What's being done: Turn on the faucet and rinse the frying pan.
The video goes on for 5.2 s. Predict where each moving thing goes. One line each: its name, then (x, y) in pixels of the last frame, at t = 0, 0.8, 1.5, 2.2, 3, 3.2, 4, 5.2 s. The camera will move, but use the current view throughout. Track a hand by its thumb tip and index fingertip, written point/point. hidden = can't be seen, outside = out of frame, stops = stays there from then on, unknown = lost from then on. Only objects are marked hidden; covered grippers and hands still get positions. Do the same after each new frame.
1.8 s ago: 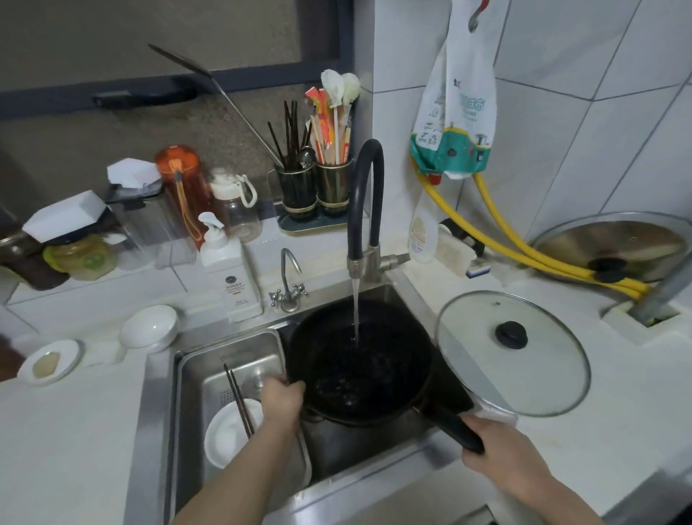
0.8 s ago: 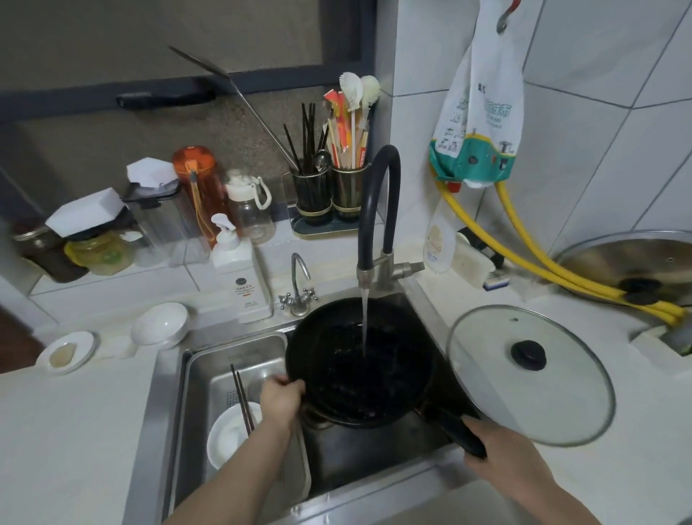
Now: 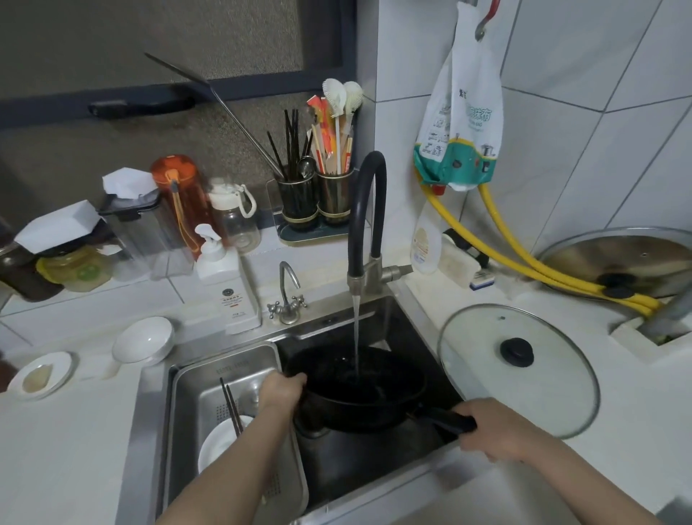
black frying pan: (358, 388) (323, 352) (351, 375) (354, 365) (360, 386) (357, 393) (361, 383) (353, 360)
left hand: (303, 379)/(298, 391) (383, 358)/(386, 337) (348, 331)/(354, 329) (331, 288)/(338, 298) (318, 282)/(314, 303) (284, 282)/(294, 307) (291, 271)/(300, 307) (336, 273)/(326, 289)
right hand: (462, 441)/(454, 434) (389, 352)/(392, 351) (347, 317)/(340, 312) (334, 288)/(330, 294) (335, 319)/(329, 311) (348, 351)/(339, 337) (349, 346)/(345, 323) (374, 316)/(369, 298)

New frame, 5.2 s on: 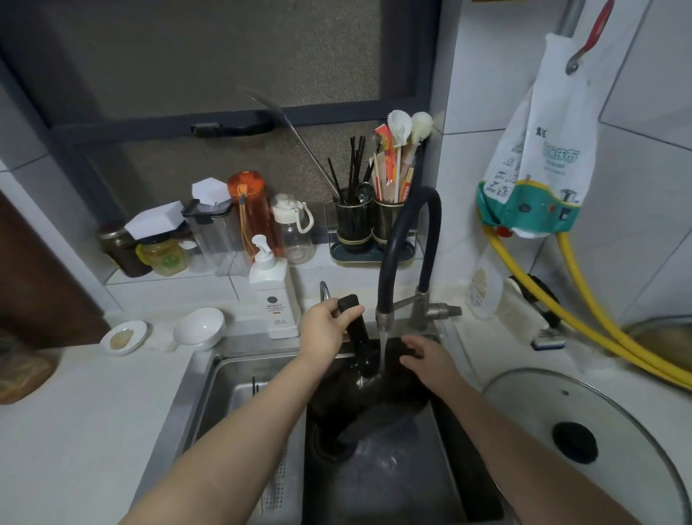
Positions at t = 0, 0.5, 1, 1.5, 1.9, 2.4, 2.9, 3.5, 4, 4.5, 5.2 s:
black frying pan: (368, 398) (373, 411) (390, 417) (387, 433) (379, 433) (379, 423) (391, 430) (361, 471) (296, 491) (306, 470) (365, 434)
left hand: (365, 305)/(353, 319) (357, 314)/(355, 316) (354, 311)/(339, 317) (356, 319)/(356, 324) (373, 324)/(372, 322) (373, 328)/(371, 328) (371, 324)/(370, 325) (335, 338)/(329, 348) (312, 401)/(314, 396) (313, 449)/(315, 435) (339, 446)/(343, 440)
right hand: (401, 356)/(402, 335) (383, 371)/(377, 368) (375, 383)/(375, 377) (387, 363)/(382, 359) (409, 334)/(411, 321) (432, 327)/(444, 314) (416, 332)/(431, 311) (347, 386)/(327, 404) (314, 394)/(295, 394) (326, 422)/(309, 416) (344, 511)/(345, 497)

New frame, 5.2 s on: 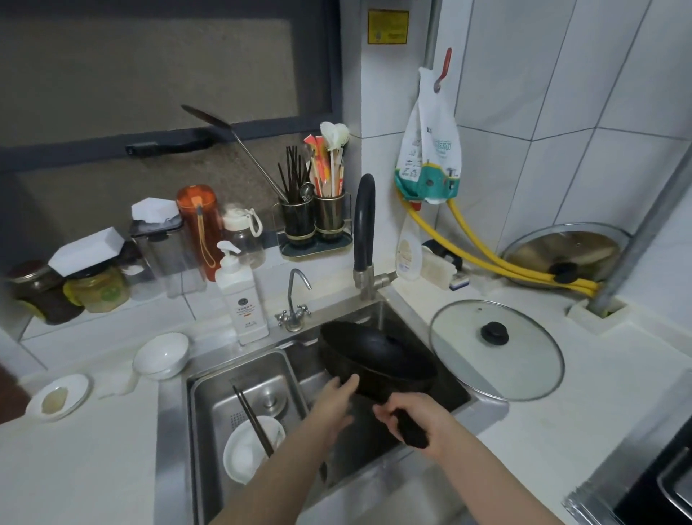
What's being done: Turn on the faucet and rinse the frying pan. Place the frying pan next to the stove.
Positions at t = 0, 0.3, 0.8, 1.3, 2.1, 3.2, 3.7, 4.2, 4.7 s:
black frying pan: (376, 358) (380, 351) (396, 354) (501, 349) (620, 351) (614, 350) (586, 352) (576, 359) (531, 326)
glass lid with black knob: (496, 347) (496, 347) (496, 347) (496, 347) (496, 347) (470, 354) (422, 363) (409, 368) (390, 373)
left hand: (359, 375)/(356, 378) (366, 365)/(355, 366) (379, 387)/(361, 371) (473, 383)/(443, 356) (540, 357)/(525, 336) (491, 336)/(491, 326) (441, 343)/(439, 331) (424, 347)/(420, 335) (381, 344)/(378, 336)
right hand: (381, 412)/(379, 402) (394, 429)/(389, 405) (418, 461)/(417, 425) (509, 484)/(514, 432) (596, 449)/(613, 418) (570, 439)/(602, 413) (541, 432)/(565, 410) (527, 440)/(552, 422) (468, 388)/(476, 371)

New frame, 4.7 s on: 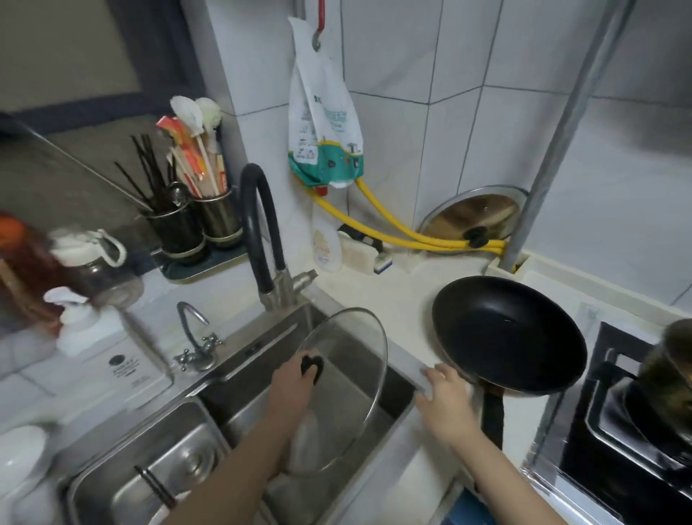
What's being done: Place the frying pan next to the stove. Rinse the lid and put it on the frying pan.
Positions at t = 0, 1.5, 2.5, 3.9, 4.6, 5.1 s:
glass lid with black knob: (330, 390) (307, 377) (289, 399) (273, 407) (278, 384) (297, 372)
left hand: (312, 366)/(308, 355) (281, 366)/(268, 372) (271, 404)/(260, 415) (214, 463)/(214, 432) (229, 449)/(226, 420) (263, 439)/(261, 433)
right hand: (415, 392)/(419, 368) (327, 286)/(315, 272) (270, 337)/(264, 334) (318, 379)/(317, 355) (329, 336)/(332, 317) (347, 319)/(345, 311)

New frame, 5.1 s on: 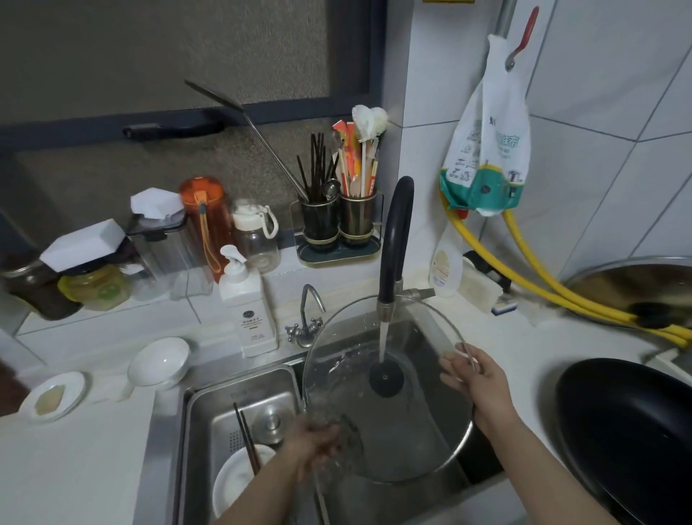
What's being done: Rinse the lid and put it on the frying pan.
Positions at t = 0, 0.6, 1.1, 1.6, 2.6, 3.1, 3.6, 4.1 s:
glass lid with black knob: (387, 388) (391, 409) (366, 415) (359, 397) (385, 407) (380, 402) (376, 403) (390, 385)
left hand: (339, 437)/(339, 430) (368, 325)/(368, 342) (345, 392)/(347, 375) (324, 418)/(332, 382) (408, 353)/(402, 341) (389, 340)/(384, 341) (354, 354)/(354, 357) (371, 337)/(371, 343)
right hand: (455, 357)/(454, 346) (403, 355)/(399, 352) (358, 393)/(357, 394) (372, 388)/(370, 371) (405, 406)/(388, 388) (404, 391)/(393, 377) (404, 325)/(398, 317) (408, 311)/(415, 303)

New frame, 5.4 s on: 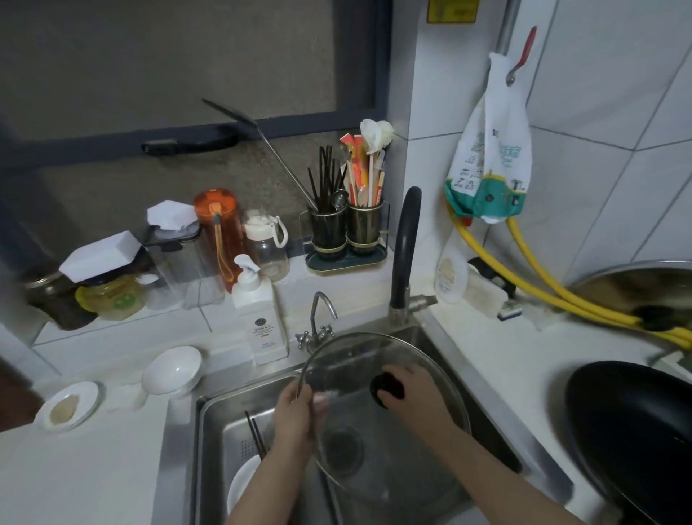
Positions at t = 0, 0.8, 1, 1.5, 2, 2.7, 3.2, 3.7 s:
glass lid with black knob: (384, 417) (391, 423) (421, 420) (583, 427) outside outside stops
left hand: (309, 387)/(316, 382) (315, 386)/(318, 372) (342, 386)/(345, 374) (486, 379)/(491, 362) (582, 391)/(597, 384) (576, 392)/(593, 385) (567, 394)/(573, 384) (584, 396)/(574, 385)
right hand: (379, 391)/(384, 364) (389, 392)/(396, 373) (417, 387)/(425, 360) (582, 392)/(593, 366) outside (686, 415)/outside (682, 422)/(691, 400) (684, 421)/outside

